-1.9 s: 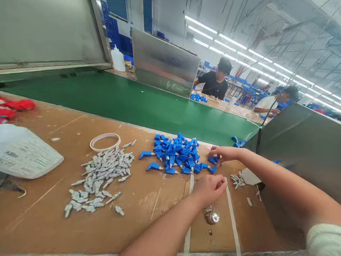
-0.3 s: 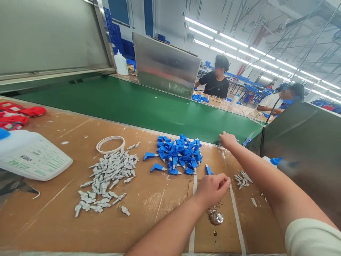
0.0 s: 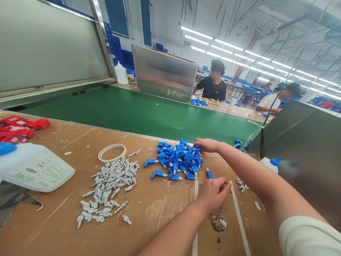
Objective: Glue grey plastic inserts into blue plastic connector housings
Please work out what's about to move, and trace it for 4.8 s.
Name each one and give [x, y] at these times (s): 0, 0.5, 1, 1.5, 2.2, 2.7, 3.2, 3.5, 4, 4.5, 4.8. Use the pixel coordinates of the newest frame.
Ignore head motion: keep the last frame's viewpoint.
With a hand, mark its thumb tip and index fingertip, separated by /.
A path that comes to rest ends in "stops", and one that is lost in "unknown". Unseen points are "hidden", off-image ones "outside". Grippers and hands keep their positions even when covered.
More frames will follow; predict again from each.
pair of blue connector housings: [209, 174] [209, 174] [209, 174] [209, 174] [209, 174] [209, 174] [209, 174] [209, 174] [209, 174] [215, 152] hidden
small bunch of blue connector housings: hidden hidden hidden hidden hidden [197, 155] [224, 145] hidden hidden hidden hidden
right hand: [200, 151]/[194, 149] [203, 147]/[201, 142] [197, 147]/[198, 147] [215, 145]/[215, 140] [213, 144]/[211, 144] [197, 162]/[194, 152] [222, 148]/[220, 144] [201, 157]/[196, 151] [212, 163]/[205, 157] [219, 153]/[217, 153] [218, 145]/[219, 146]

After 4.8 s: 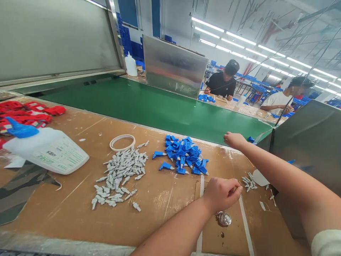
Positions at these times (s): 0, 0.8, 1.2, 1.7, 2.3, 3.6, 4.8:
right hand: [225, 142]/[225, 143] [208, 166]/[204, 159] [220, 149]/[216, 142] [207, 148]/[207, 145] [192, 144]/[185, 139] [207, 147]/[204, 138] [215, 158]/[211, 154]

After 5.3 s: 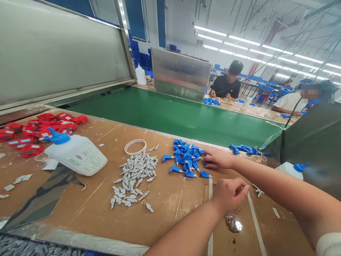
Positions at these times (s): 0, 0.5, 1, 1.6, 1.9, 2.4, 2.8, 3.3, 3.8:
small bunch of blue connector housings: [199, 152] [198, 150] [229, 147] hidden hidden hidden hidden hidden hidden
blue connector housing: hidden hidden hidden [205, 160] [228, 153] hidden hidden hidden hidden
small bunch of blue connector housings: hidden hidden hidden hidden hidden hidden hidden [185, 143] [228, 148]
right hand: [208, 166]/[206, 163] [202, 158]/[191, 148] [227, 152]/[223, 147] [209, 161]/[205, 158] [219, 151]/[217, 147] [197, 154]/[195, 152] [221, 147]/[219, 140] [189, 149]/[182, 144] [232, 151]/[226, 149]

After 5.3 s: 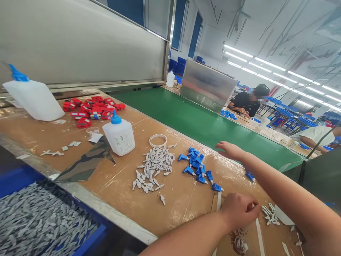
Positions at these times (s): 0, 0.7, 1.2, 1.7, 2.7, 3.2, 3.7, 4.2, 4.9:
small bunch of blue connector housings: [192, 151] [191, 152] [235, 156] hidden hidden hidden hidden hidden hidden
blue connector housing: hidden hidden hidden hidden [199, 156] [233, 157] hidden hidden hidden
blue connector housing: [209, 176] [209, 176] [209, 176] [209, 176] [209, 176] [209, 176] [211, 174] [227, 164] hidden
small bunch of blue connector housings: hidden hidden hidden hidden [202, 176] [202, 176] [202, 176] [202, 176] [212, 169]
left hand: [259, 209]/[257, 209] [249, 204]/[245, 211] [256, 203]/[253, 210] [256, 207]/[256, 211] [249, 202]/[245, 206] [257, 207]/[254, 212] [258, 208]/[254, 212] [258, 207]/[256, 210] [262, 217]/[258, 218]
right hand: [221, 153]/[215, 150] [197, 156]/[187, 154] [238, 161]/[234, 157] [204, 164]/[200, 155] [199, 159]/[201, 162] [233, 161]/[234, 159] [211, 177]/[198, 169] [231, 168]/[223, 164] [215, 176]/[210, 169]

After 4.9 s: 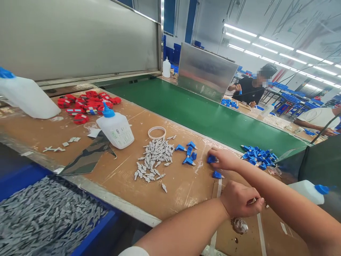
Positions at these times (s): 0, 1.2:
right hand: [214, 165]/[210, 158] [182, 154]/[176, 145]

